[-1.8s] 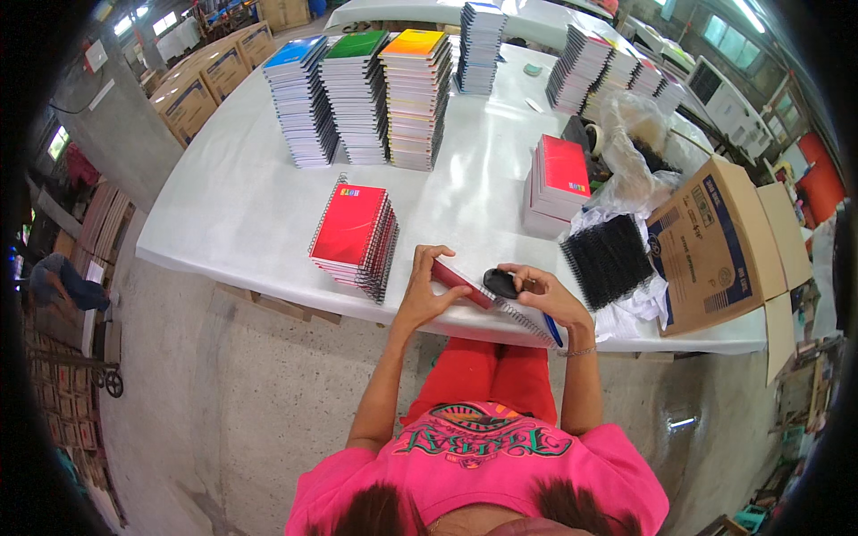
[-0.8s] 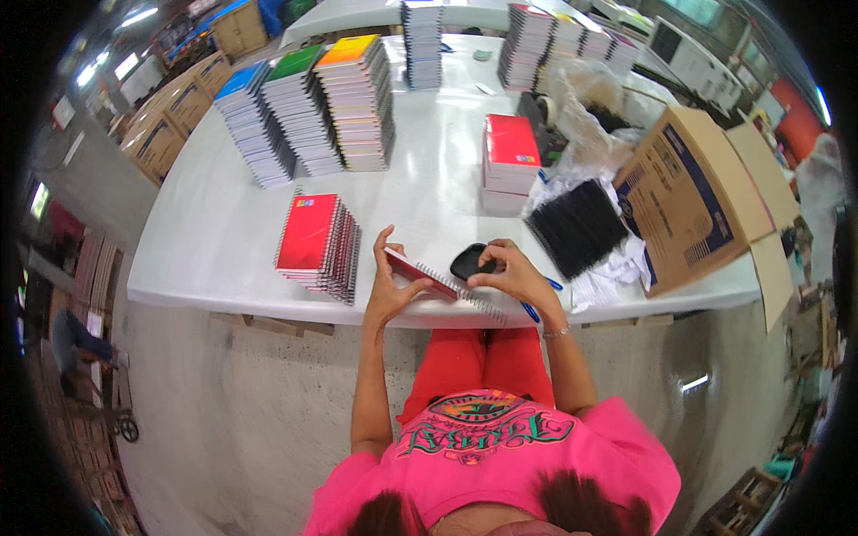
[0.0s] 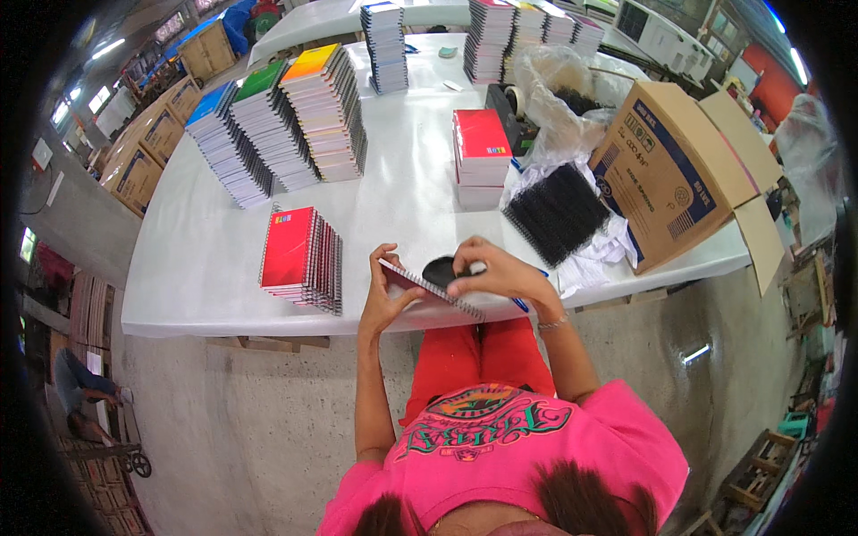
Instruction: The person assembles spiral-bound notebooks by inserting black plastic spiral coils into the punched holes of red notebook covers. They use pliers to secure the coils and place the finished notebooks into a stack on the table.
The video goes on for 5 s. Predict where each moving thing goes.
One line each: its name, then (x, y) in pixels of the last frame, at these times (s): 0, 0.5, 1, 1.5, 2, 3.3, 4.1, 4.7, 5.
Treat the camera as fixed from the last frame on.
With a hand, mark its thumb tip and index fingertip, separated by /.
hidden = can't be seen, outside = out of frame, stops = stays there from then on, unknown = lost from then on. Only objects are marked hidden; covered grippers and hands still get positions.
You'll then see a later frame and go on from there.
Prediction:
red notebook: (416, 283) (415, 284) (418, 284) (418, 286) (427, 267) (426, 260) (425, 259) (392, 259) (280, 236)
black rounded coil-spinning tool: (444, 272) (446, 256) (431, 258) (420, 267) (455, 224) stops
blue-handled pliers: (520, 289) (520, 289) (520, 289) (520, 289) (520, 289) (410, 303) (417, 303) (494, 251) (491, 249)
black spiral coil: (438, 291) (433, 288) (433, 289) (431, 288) (425, 253) (419, 251) (417, 249) (380, 237) (254, 225)
left hand: (427, 293)/(393, 246) (427, 294)/(397, 247) (430, 295)/(396, 246) (429, 291)/(397, 243) (412, 265)/(396, 252) (399, 277)/(399, 259) (397, 278)/(398, 262) (365, 278)/(351, 261) (258, 247)/(251, 248)
right hand: (452, 294)/(459, 276) (448, 275)/(460, 262) (441, 280)/(451, 271) (426, 273)/(437, 274) (458, 239)/(463, 214) (411, 306)/(412, 283) (413, 306)/(414, 287) (483, 250)/(486, 236) (487, 251)/(487, 236)

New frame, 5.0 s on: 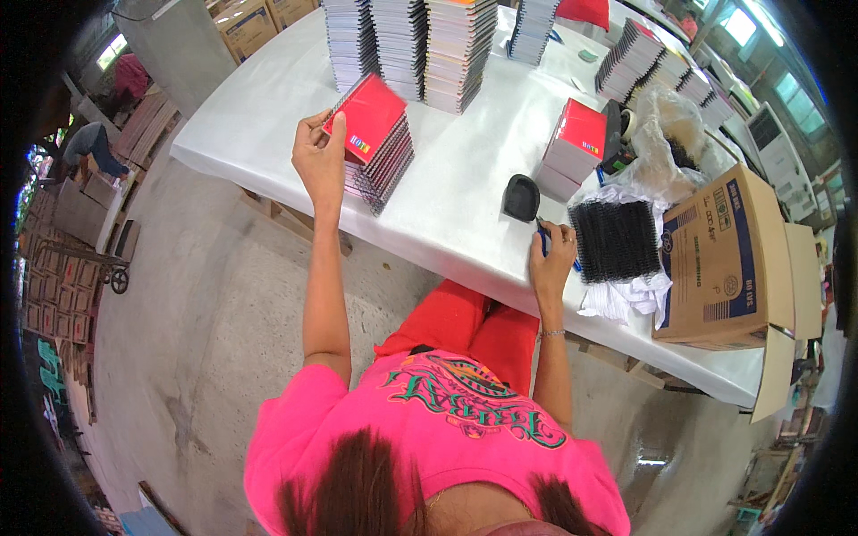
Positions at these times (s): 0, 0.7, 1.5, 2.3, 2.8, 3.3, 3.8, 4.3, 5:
red notebook: (583, 129) (583, 129) (585, 129) (516, 198) (468, 218) stops
black spiral coil: (347, 98) (350, 115) (348, 116) (342, 121) stops
black spiral coil: hidden hidden hidden hidden hidden hidden (664, 253) (541, 250) (536, 247)
left hand: (341, 116)/(333, 116) (333, 136)/(333, 142) (407, 133)/(374, 82) (493, 195)/(499, 184) (469, 224)/(473, 209) (500, 239)/(476, 215) (498, 236)/(480, 219) (499, 240)/(491, 222) (498, 238)/(490, 220)
right hand: (538, 236)/(545, 223) (547, 232)/(552, 221) (594, 141)/(599, 144) (550, 234)/(565, 220) (640, 265)/(648, 262) (660, 267)/(663, 264) (673, 262)/(671, 254) (517, 232)/(520, 221) (514, 236)/(509, 227)

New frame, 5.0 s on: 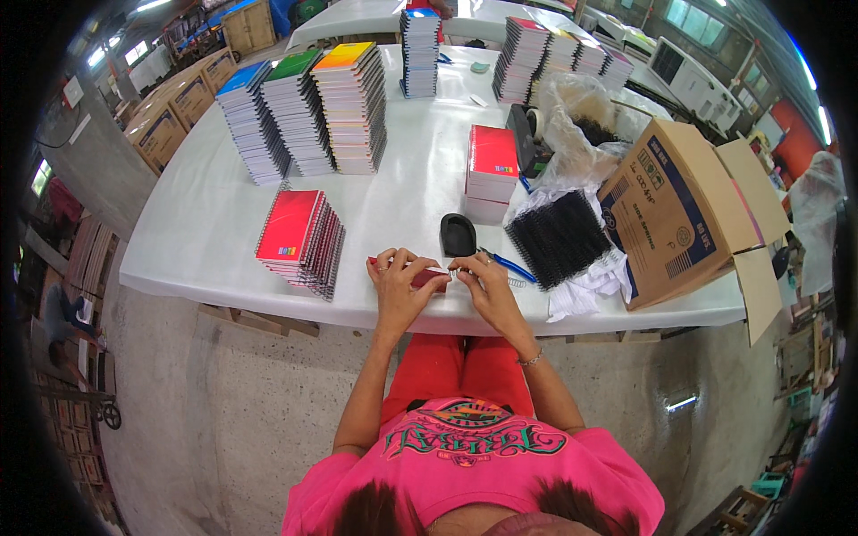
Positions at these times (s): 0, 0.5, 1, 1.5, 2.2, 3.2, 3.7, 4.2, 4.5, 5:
black spiral coil: (485, 277) (484, 282) (482, 279) (487, 281) (484, 279) (477, 271) (475, 273) (458, 280) (456, 285) (462, 290)
left hand: (447, 282)/(435, 267) (444, 282)/(434, 268) (442, 282)/(436, 267) (444, 282)/(437, 267) (440, 280)/(435, 263) (419, 272)/(426, 251) (416, 273)/(412, 254) (401, 276)/(383, 258) stops
right hand: (461, 275)/(454, 268) (457, 280)/(455, 272) (454, 282)/(453, 271) (456, 278)/(454, 271) (449, 275)/(451, 267) (441, 267)/(444, 260) (435, 269)/(440, 262) (450, 264)/(447, 249) (454, 257)/(448, 224) (453, 279)/(445, 234)

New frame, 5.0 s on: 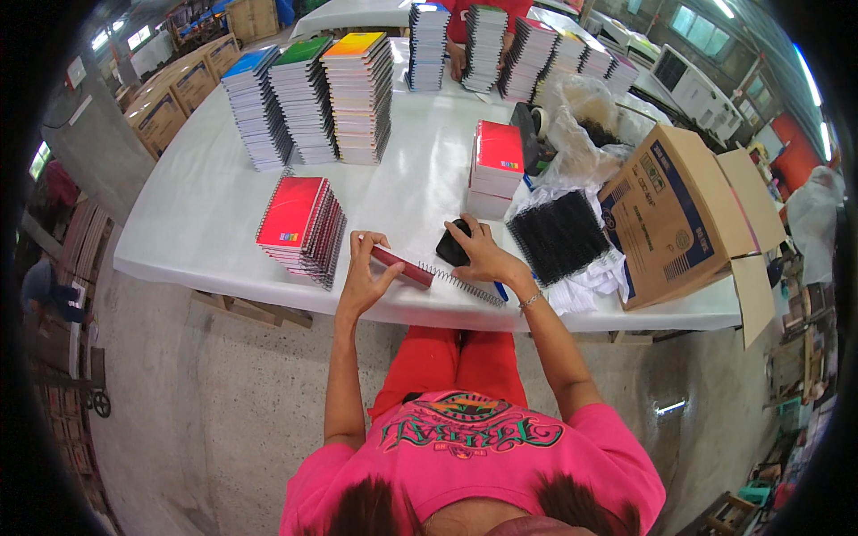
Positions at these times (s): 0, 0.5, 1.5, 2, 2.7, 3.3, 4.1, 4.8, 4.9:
red notebook: (402, 265) (412, 268) (418, 267) (421, 267) (425, 267) (426, 264) (438, 258) stops
black rounded coil-spinning tool: (456, 244) (463, 261) (465, 264) (463, 264) (447, 259) (438, 242) (448, 233) stops
blue-handled pliers: (500, 284) (500, 284) (500, 284) (500, 284) (500, 284) (500, 284) (493, 259) (439, 283) (430, 284)
black spiral coil: (461, 284) (470, 290) (462, 285) (465, 286) (453, 282) (441, 265) (447, 246) (440, 238) (442, 239)
left hand: (401, 267)/(384, 246) (415, 272)/(395, 248) (427, 272)/(397, 223) (428, 274)/(402, 226) (419, 259)/(409, 228) (420, 258)/(414, 224) (413, 258)/(406, 244) (419, 261)/(414, 249) (418, 262)/(414, 250)
right hand: (453, 273)/(446, 227) (492, 273)/(450, 243) (464, 284)/(457, 262) (474, 277)/(460, 261) (457, 267)/(450, 257) (442, 255)/(435, 244) (482, 271)/(500, 243) (438, 301)/(441, 268) (434, 300)/(434, 271)

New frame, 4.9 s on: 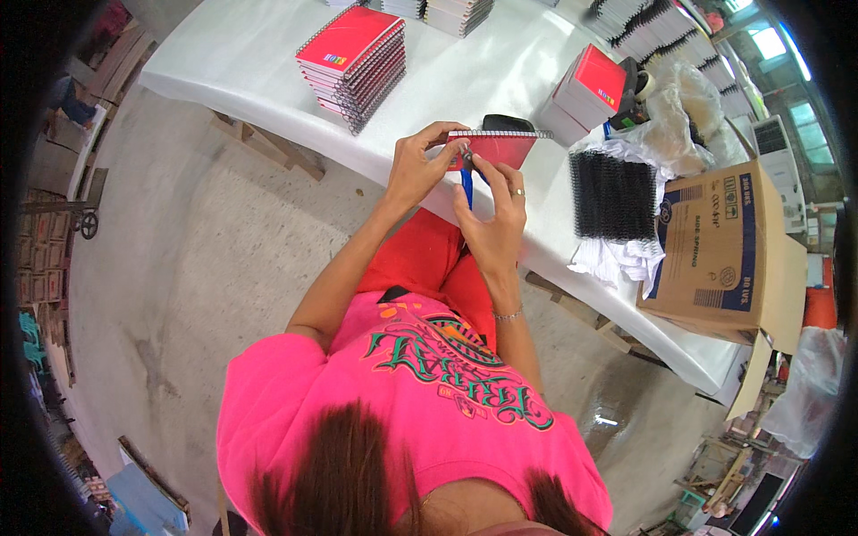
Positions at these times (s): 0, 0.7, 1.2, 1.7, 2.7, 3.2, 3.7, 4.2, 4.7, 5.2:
red notebook: (493, 150) (493, 154) (489, 154) (437, 63) (358, 42) (355, 44) (353, 33) stops
red notebook: (601, 76) (601, 76) (601, 76) (601, 76) (601, 76) (601, 76) (604, 80) (558, 104) (456, 140) (461, 140)
blue-handled pliers: (468, 172) (468, 182) (469, 191) (547, 169) (544, 176) (579, 194) stops
black spiral coil: (500, 133) (499, 140) (494, 138) (445, 31) (376, 48) stops
left hand: (464, 143)/(465, 131) (454, 149)/(459, 136) (450, 155)/(457, 141) (394, 58)/(389, 45) (398, 12)/(407, 24) (396, 13)/(407, 28) outside (545, 97)/(549, 83) (453, 140)/(464, 131) (501, 167)/(475, 133)
right hand: (465, 190)/(480, 159) (458, 196)/(474, 165) (453, 194)/(463, 173) (529, 174)/(543, 159) (532, 175)/(542, 161) (611, 117)/(617, 112) (608, 93)/(610, 97) (549, 135)/(559, 126) (629, 228)/(641, 227) (650, 220)/(650, 211)

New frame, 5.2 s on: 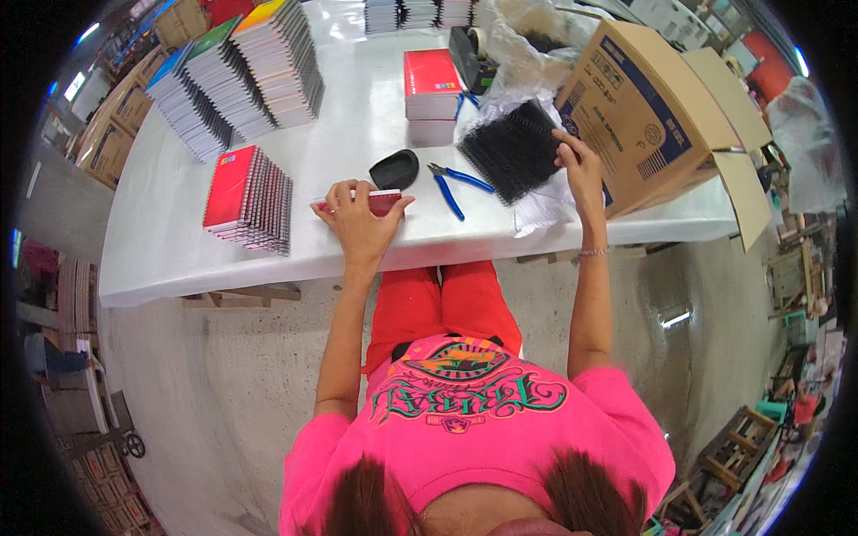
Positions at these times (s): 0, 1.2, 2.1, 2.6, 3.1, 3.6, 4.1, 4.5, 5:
black spiral coil: (554, 134) (443, 187) (430, 189) (432, 190) (442, 196) (434, 190) (428, 192) (431, 206) (418, 209)
left hand: (408, 201)/(371, 189) (403, 199)/(384, 193) (407, 198)/(383, 192) (406, 202)/(380, 192) (395, 199)/(381, 187) (380, 199)/(363, 183) (378, 201)/(345, 185) (360, 210)/(326, 190) (377, 213)/(333, 181)
right hand: (558, 144)/(553, 137) (417, 192)/(409, 184) (415, 194)/(413, 180) (416, 196)/(410, 184) (409, 191)/(409, 186) (400, 188)/(402, 185) (396, 191)/(397, 185) (394, 192)/(398, 161) (406, 187)/(404, 188)

